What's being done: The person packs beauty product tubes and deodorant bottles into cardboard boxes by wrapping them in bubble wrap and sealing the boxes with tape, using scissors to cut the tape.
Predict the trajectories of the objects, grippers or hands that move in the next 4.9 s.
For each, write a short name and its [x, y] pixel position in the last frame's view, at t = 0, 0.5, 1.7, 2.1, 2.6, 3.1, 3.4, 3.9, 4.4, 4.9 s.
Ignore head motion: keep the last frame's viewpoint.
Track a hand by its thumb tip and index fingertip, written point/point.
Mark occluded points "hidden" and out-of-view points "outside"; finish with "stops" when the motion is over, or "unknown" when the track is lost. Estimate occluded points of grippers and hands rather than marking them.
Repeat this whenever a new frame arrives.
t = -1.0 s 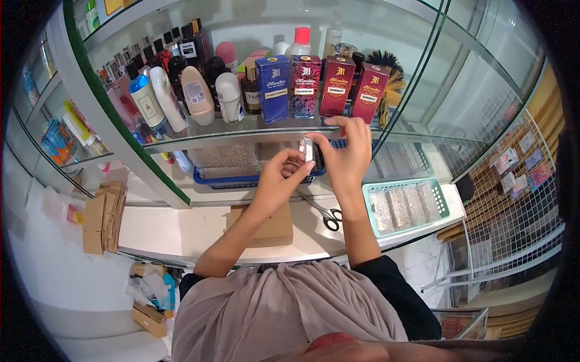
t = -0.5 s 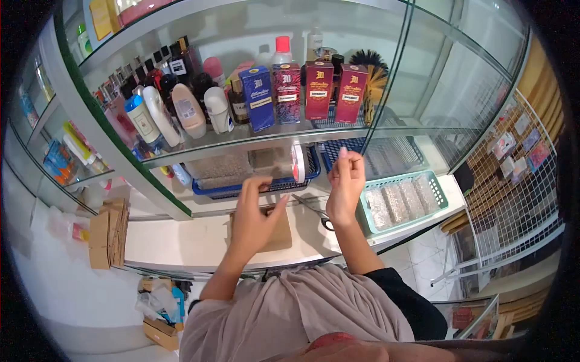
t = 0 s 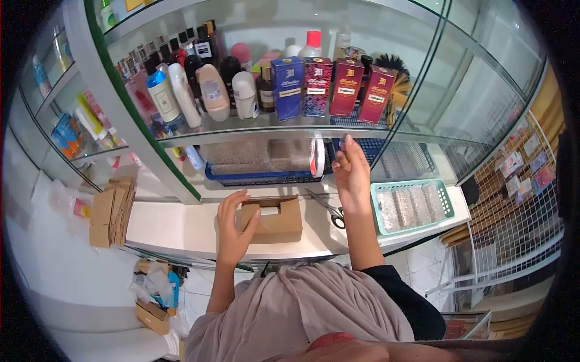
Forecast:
strip of clear tape: [347, 138] [346, 142] [345, 163] [276, 211] [268, 216] [265, 222] [266, 219] stops
left hand: [256, 214]/[247, 198] [256, 221]/[249, 210] [258, 227]/[253, 214] [262, 232]/[257, 215] [263, 237]/[257, 213] [262, 237]/[257, 214] [263, 237]/[258, 215] [261, 238]/[266, 228] [259, 239]/[266, 227] [260, 239]/[268, 222]
right hand: [350, 141]/[346, 141] [354, 145]/[345, 145] [347, 167]/[343, 161] [279, 210]/[284, 203] [272, 216]/[275, 205] [269, 224]/[272, 211] [269, 219]/[272, 207] [270, 221]/[273, 204] [267, 212]/[270, 201] [266, 211]/[272, 204]

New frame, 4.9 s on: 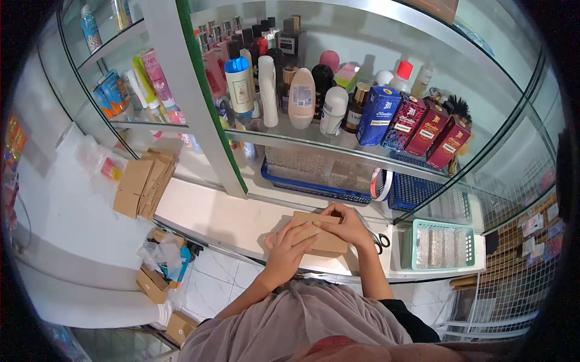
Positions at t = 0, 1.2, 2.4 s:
small brown cardboard box: [321, 235] [322, 235] [303, 232]
left hand: [304, 250]/[317, 236] [304, 248]/[318, 237] [248, 252]/[253, 246]
right hand: [318, 224]/[323, 218] [318, 222]/[324, 219] [254, 271]/[253, 262]

